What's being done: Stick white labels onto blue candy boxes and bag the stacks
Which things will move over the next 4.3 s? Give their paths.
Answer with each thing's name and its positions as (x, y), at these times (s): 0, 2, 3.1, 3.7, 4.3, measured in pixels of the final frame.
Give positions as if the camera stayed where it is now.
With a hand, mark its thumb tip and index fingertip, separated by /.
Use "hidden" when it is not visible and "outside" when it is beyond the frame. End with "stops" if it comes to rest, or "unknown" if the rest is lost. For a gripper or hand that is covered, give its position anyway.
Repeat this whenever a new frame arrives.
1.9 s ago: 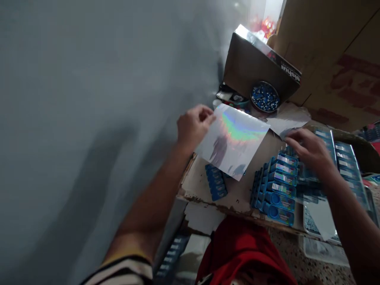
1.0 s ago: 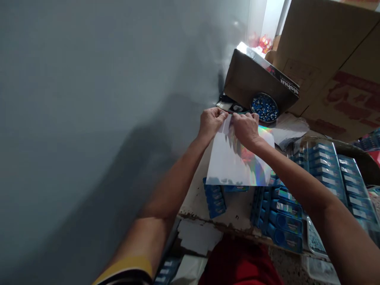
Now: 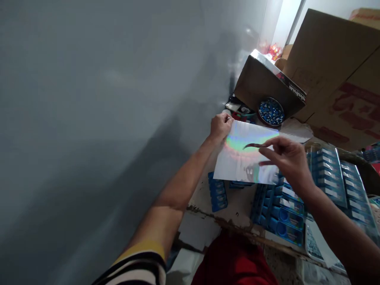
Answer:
silvery white label: (254, 146) hidden (278, 171) (297, 215) (286, 216)
left hand: (232, 120)/(232, 122) (230, 120)/(223, 113) (267, 171)/(260, 174) (290, 211)/(277, 212) (282, 211)/(271, 214)

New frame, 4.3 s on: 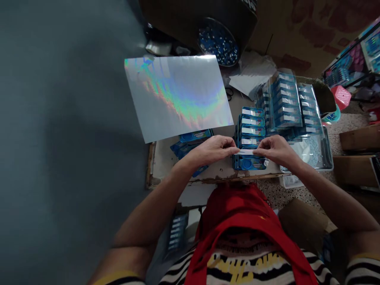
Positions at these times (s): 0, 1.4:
silvery white label: (246, 152) (249, 144)
left hand: (242, 150)/(234, 156) (255, 158)/(251, 153)
right hand: (253, 152)/(261, 157) (257, 144)/(262, 144)

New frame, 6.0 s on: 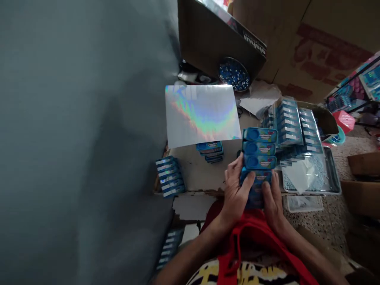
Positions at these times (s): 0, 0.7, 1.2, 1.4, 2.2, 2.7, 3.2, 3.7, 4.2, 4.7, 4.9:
strip of blue candy boxes: (259, 167) (255, 156) stops
silvery white label: hidden hidden hidden hidden (240, 117) (261, 124) (267, 118) (274, 102) (254, 118) (254, 126) (252, 129)
silvery white label: hidden hidden hidden hidden (229, 125) (255, 130) (263, 126) (254, 121) (225, 101) (232, 116) (226, 113)
left hand: (250, 173)/(245, 157) (186, 77)/(186, 79) unknown
right hand: (263, 184)/(265, 166) (222, 74)/(214, 66) (197, 81)/(195, 83) (198, 84)/(193, 81) (243, 106)/(248, 113) (263, 119)/(263, 124) (269, 109)/(271, 115) (282, 101)/(286, 108) (263, 117)/(268, 122) (260, 124)/(261, 129) (258, 127)/(259, 131)

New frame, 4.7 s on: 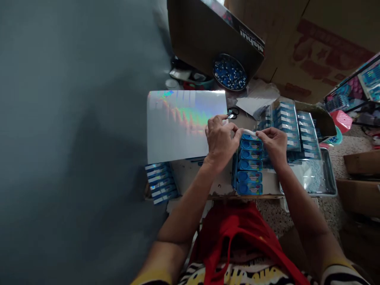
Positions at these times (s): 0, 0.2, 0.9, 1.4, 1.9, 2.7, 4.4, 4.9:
holographic label sheet: (187, 125) (187, 125) (187, 125) (187, 125) (187, 125) (187, 125) (187, 125) (183, 139)
silvery white label: (225, 121) (219, 118) (220, 118) (222, 123) (225, 130) (235, 162) (248, 143) (249, 144)
left hand: (241, 129)/(238, 133) (240, 132)/(240, 136) (244, 131)/(240, 136) (238, 123)/(230, 112) (222, 130)/(218, 124) (227, 156)/(223, 160) (241, 147)/(233, 149) (164, 133)/(165, 132)
right hand: (256, 130)/(257, 136) (254, 132)/(255, 136) (250, 133)/(256, 135) (257, 132)/(263, 127) (242, 130)/(228, 115) (242, 164)/(245, 171) (252, 142)/(262, 138) unknown

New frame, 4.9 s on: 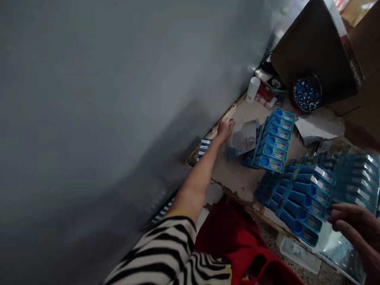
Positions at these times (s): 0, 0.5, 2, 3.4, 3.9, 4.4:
holographic label sheet: (243, 137) (233, 132) hidden (231, 163) stops
silvery white label: hidden hidden (265, 166) (310, 191) (314, 195) (316, 195)
silvery white label: hidden hidden hidden (311, 225) (321, 230) (334, 220)
left hand: (235, 125)/(236, 124) (238, 113)/(236, 112) unknown

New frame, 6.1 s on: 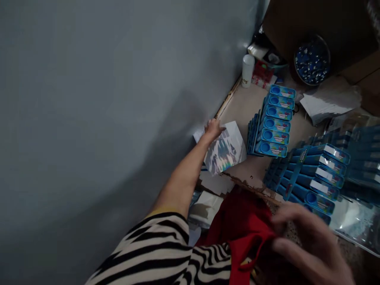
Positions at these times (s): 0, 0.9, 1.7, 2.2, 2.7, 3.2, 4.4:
holographic label sheet: (221, 147) (211, 185) (226, 149) stops
silvery white label: hidden hidden (260, 189) (300, 215) (312, 198) (313, 197) (319, 202)
silvery white label: hidden hidden hidden hidden (315, 227) (324, 226) (309, 214)
left hand: (224, 127)/(222, 124) (212, 146)/(215, 148) (233, 164)/(240, 165) (292, 207)/(281, 207) (307, 194)/(295, 199) (307, 193)/(288, 190) (298, 210)/(290, 214)
right hand: (279, 239)/(280, 229) (222, 157)/(217, 146) (262, 202)/(260, 195) (311, 219)/(304, 222) (320, 199)/(318, 206) (318, 196)/(335, 216) (321, 213)/(337, 212)

